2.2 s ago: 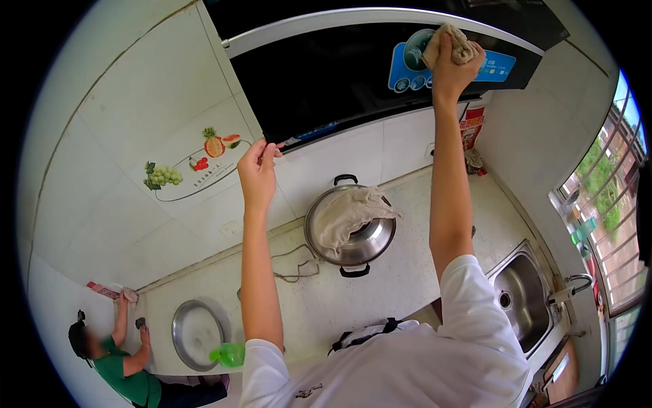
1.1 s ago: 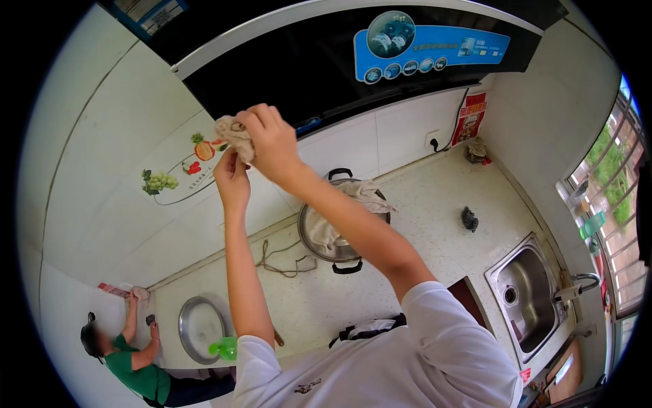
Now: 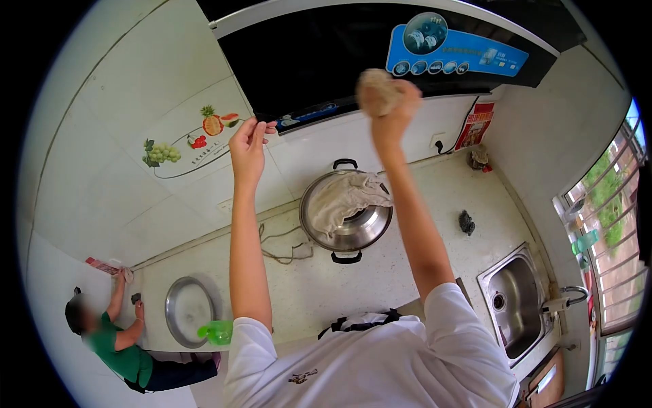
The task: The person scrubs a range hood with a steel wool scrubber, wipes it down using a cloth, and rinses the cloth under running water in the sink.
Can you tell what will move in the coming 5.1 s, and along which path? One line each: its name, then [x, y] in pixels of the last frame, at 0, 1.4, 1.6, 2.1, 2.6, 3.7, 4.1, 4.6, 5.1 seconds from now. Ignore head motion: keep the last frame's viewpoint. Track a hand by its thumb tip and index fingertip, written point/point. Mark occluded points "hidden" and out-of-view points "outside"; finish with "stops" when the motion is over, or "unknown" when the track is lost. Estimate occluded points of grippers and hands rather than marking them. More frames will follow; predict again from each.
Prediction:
beige wiping cloth: [378, 93] [433, 168] [414, 190] [446, 175] [411, 73] [410, 55] [522, 67] [416, 25] [532, 60]
left hand: [264, 122]/[268, 120] [278, 167]/[283, 159] [365, 200]/[386, 195] [447, 189]/[425, 167] [368, 107]/[359, 88] [373, 107]/[356, 85] [371, 110]/[359, 87] [375, 111]/[373, 89] [369, 109]/[356, 87]
right hand: [371, 90]/[391, 83] [455, 155]/[443, 148] [411, 193]/[430, 174] [458, 191]/[463, 149] [404, 93]/[417, 66] [408, 65]/[414, 46] [514, 65]/[523, 64] [415, 37]/[426, 14] [527, 58]/[542, 59]

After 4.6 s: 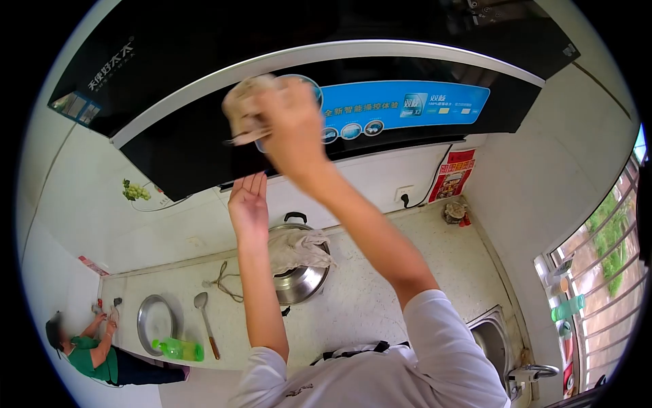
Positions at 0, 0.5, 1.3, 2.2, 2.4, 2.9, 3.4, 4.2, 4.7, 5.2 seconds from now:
beige wiping cloth: [250, 107] [482, 97] [422, 69] [495, 82] [538, 99] [480, 104] [545, 120] [495, 124] [505, 131] [512, 125]
left hand: [252, 195]/[251, 171] [251, 191]/[248, 165] [250, 192]/[250, 165] [245, 193]/[242, 169] [246, 191]/[242, 168] [418, 151]/[420, 136] [420, 153]/[424, 140] stops
right hand: [260, 118]/[253, 91] [473, 97]/[498, 94] [416, 70]/[440, 57] [486, 83]/[504, 80] [539, 96]/[547, 97] [476, 108]/[491, 99] [547, 116]/[554, 112] [492, 123]/[503, 117] [502, 129]/[512, 124] [512, 127]/[523, 121]

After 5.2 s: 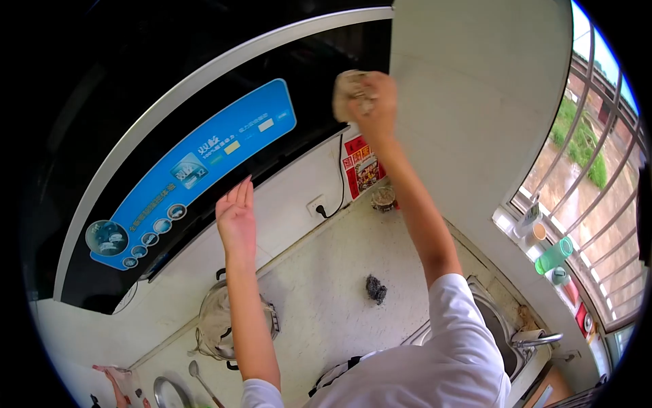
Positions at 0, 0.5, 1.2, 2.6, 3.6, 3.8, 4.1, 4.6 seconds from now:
beige wiping cloth: [354, 95] [418, 105] [341, 276] outside [482, 358] [489, 355] [494, 349] [492, 346]
left hand: [242, 209]/[242, 184] [236, 203]/[241, 185] [256, 237]/[258, 212] outside [480, 353]/[484, 348] [486, 351]/[490, 347] [489, 349]/[492, 344] [485, 338]/[493, 341]
right hand: [356, 97]/[365, 80] [427, 95]/[423, 95] [342, 261]/[339, 272] outside [514, 368]/[522, 358] [512, 365]/[518, 355] [508, 346]/[504, 346] [496, 349]/[499, 340]

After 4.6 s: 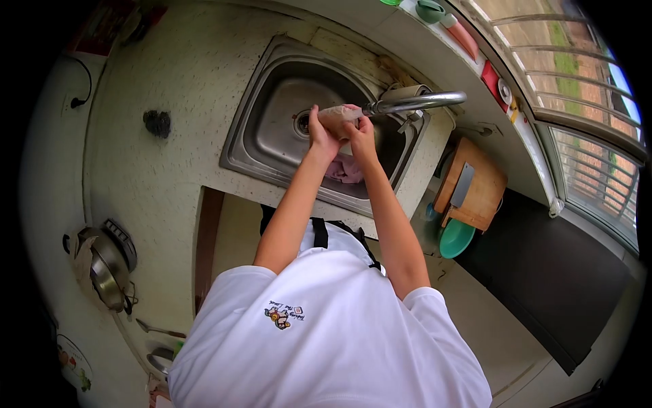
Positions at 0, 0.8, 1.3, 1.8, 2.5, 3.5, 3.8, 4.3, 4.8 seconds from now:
beige wiping cloth: [338, 120] [332, 113] [341, 118] [346, 115] [327, 119] [325, 117] [325, 119] stops
left hand: [321, 110]/[339, 111] [320, 108]/[321, 101] [331, 94]/[340, 102] [316, 105]/[329, 99] [302, 116]/[315, 107] [317, 117]/[324, 115] [314, 118]/[324, 112] [297, 122]/[311, 109] [296, 117]/[306, 110]
right hand: [344, 124]/[345, 108] [341, 115]/[344, 101] [347, 114]/[353, 103] [363, 106]/[358, 104] [356, 111]/[352, 106] [338, 114]/[339, 105] [336, 114]/[339, 107] [357, 113]/[349, 110] [355, 101]/[339, 103]

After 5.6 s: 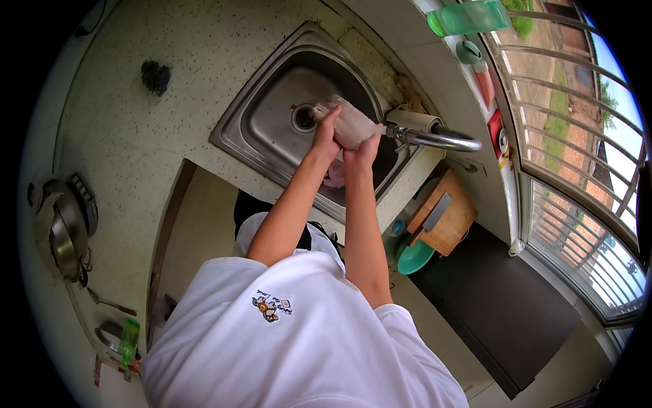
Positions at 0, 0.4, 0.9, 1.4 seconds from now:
left hand: [333, 103]/[345, 104] [322, 100]/[333, 102] [313, 108]/[328, 104] [317, 105]/[326, 110]

